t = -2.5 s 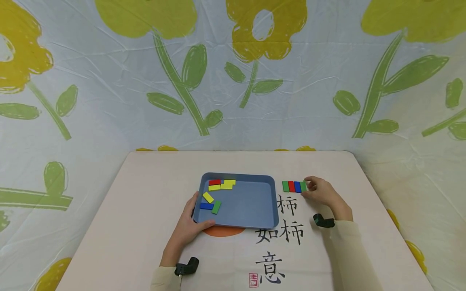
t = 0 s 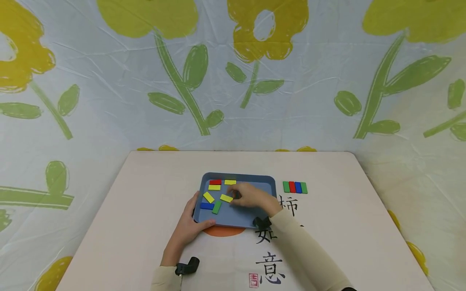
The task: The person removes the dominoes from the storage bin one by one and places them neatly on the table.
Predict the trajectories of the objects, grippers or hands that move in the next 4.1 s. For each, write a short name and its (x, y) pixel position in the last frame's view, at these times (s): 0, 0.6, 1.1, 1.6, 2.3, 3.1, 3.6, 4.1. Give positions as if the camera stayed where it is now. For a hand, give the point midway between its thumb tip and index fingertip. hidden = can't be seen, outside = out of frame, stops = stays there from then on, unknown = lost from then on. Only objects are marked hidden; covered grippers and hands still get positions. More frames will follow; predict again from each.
yellow domino: (226, 198) (226, 199) (226, 200) (236, 193) (256, 187) (287, 182) (304, 186) (310, 187)
right hand: (228, 199) (225, 202) (224, 203) (234, 197) (255, 189) (288, 183) (304, 188) (311, 189)

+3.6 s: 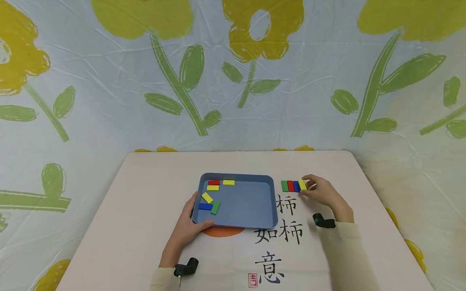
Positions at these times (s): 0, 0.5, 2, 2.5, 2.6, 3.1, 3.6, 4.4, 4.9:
green domino: (216, 208) (216, 208) (216, 208) (216, 208) (216, 208) (216, 208) (216, 208) (217, 207) (224, 200)
right hand: (302, 187) (309, 188) (309, 189) (299, 180) (292, 179) (250, 183) (222, 196) (221, 204) (228, 203)

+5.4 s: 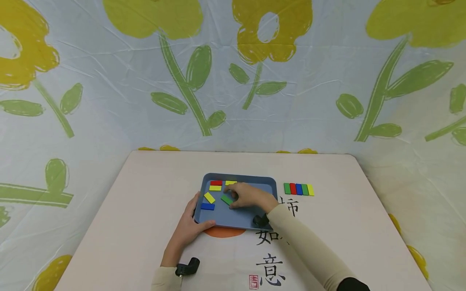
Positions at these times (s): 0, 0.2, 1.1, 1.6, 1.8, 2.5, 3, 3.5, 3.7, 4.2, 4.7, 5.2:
green domino: (227, 200) (227, 200) (248, 190) (275, 186) (283, 184) (307, 188) (315, 189) stops
right hand: (226, 201) (226, 203) (247, 193) (273, 188) (282, 187) (308, 190) (316, 191) (318, 191) (319, 192) (318, 192) (318, 193) (317, 184)

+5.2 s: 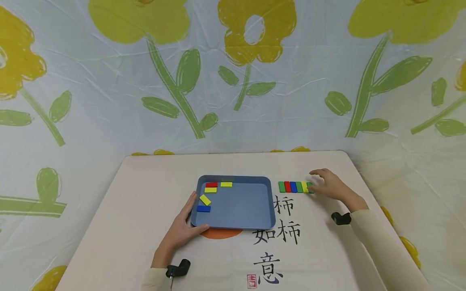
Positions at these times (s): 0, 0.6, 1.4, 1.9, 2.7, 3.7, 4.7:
right hand: (310, 181) (285, 170) (239, 178) (216, 192) (205, 199) (205, 201) (212, 199)

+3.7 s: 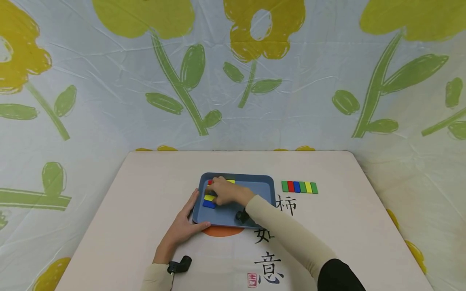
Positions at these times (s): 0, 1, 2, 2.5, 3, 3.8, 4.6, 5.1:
yellow domino: (210, 197) (214, 195) (248, 181) (277, 177) (305, 180) (320, 186) stops
right hand: (208, 199) (214, 197) (250, 183) (280, 179) (306, 181) (323, 188) (322, 189) (309, 179)

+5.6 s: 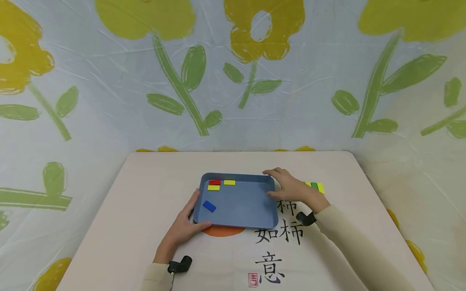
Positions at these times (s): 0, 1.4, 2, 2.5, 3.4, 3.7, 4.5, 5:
blue domino: (209, 206) (209, 206) (209, 206) (209, 207) (214, 202) (220, 197) (254, 182) (283, 176)
right hand: (266, 183) (210, 203) (210, 204) (208, 207) (214, 205) (220, 199) (254, 183) (284, 177)

